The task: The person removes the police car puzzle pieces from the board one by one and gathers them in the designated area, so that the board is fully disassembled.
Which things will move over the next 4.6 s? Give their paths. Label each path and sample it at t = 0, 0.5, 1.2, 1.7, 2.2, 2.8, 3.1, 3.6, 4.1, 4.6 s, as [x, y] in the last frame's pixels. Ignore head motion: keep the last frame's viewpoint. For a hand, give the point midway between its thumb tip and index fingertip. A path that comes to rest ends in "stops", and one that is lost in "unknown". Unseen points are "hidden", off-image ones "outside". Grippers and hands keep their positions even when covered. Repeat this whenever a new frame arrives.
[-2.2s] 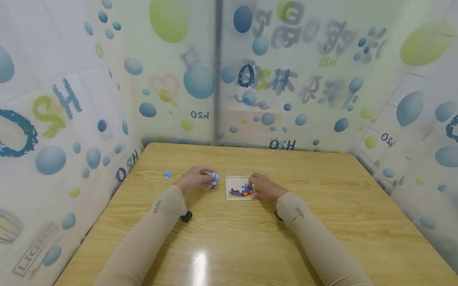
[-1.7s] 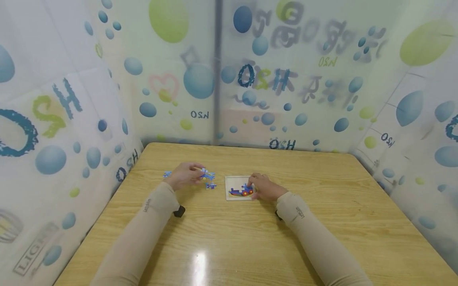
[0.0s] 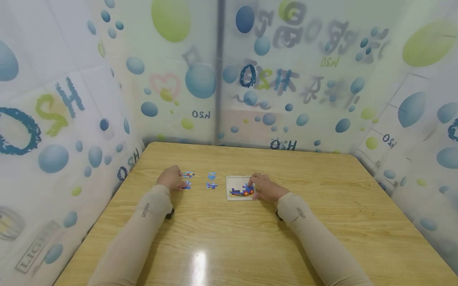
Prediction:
blue puzzle piece with car windshield: [248, 188] [248, 188] [248, 188] [248, 188] [248, 188] [248, 188] [248, 188] [250, 185] [247, 184] [240, 183]
left hand: [180, 181] [186, 176] [218, 182] [233, 185] [241, 186] [243, 187] [243, 185] [245, 183] [242, 182] [234, 181]

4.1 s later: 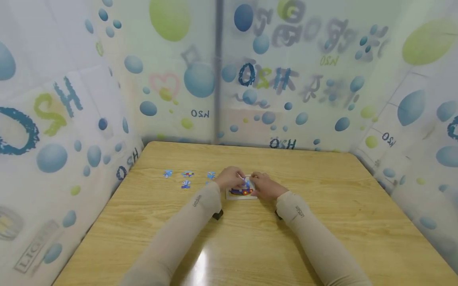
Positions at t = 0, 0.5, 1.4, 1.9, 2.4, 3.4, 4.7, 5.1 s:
blue puzzle piece with car windshield: [246, 183] [239, 182] [225, 180] [212, 178] [197, 178] [166, 185] stops
left hand: [241, 181] [233, 180] [219, 177] [205, 175] [191, 175] [161, 182] [173, 171] [195, 173]

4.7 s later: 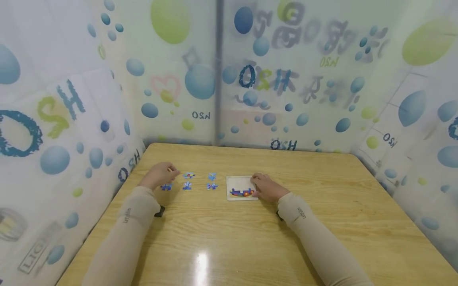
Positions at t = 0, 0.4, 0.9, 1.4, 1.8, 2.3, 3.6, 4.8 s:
dark blue corner puzzle piece: [233, 193] [233, 193] [233, 193] [233, 193] [233, 193] [234, 193] [232, 190] [220, 191]
left hand: [174, 173] [196, 175] [219, 179] [229, 186] [231, 187] [233, 188] [228, 186] [215, 188]

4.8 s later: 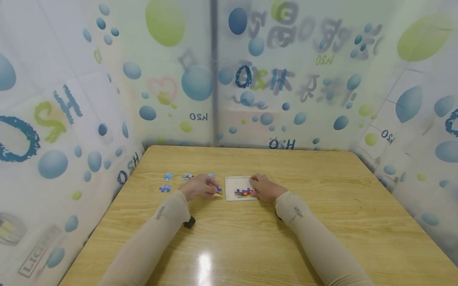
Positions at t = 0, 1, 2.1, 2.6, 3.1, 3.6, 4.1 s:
left hand: [213, 189] [207, 194] [214, 192] [226, 188] [234, 188] [237, 192] [238, 191]

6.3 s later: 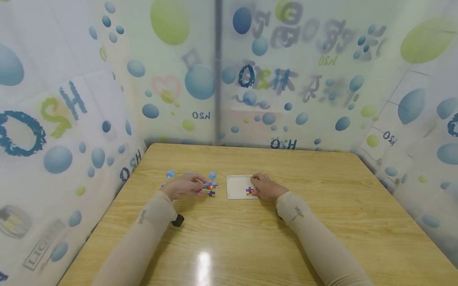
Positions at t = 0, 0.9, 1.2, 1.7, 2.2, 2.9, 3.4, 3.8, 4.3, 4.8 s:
blue and red edge puzzle piece: [209, 187] [189, 197] stops
blue and red corner puzzle piece: [250, 191] [250, 191] [250, 191] [250, 191] [250, 191] [250, 191] [250, 190] [251, 188] [249, 185] [243, 184]
left hand: [202, 184] [180, 197] [177, 199] [178, 194] [213, 184] [240, 190] [244, 192] [247, 190] [243, 186] [237, 184]

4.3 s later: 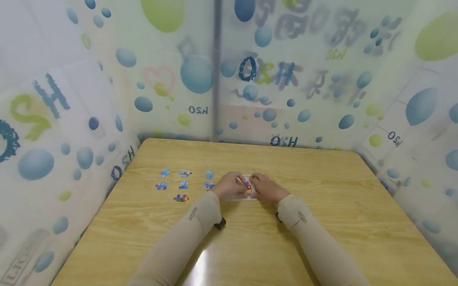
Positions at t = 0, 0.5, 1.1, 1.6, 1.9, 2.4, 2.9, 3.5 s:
blue and red corner puzzle piece: [248, 186] [242, 185] [212, 176] [198, 181] [188, 182] [168, 187] [162, 195] [159, 195]
left hand: [242, 187] [236, 186] [206, 177] [192, 181] [181, 183] [162, 187] [156, 194] [152, 199]

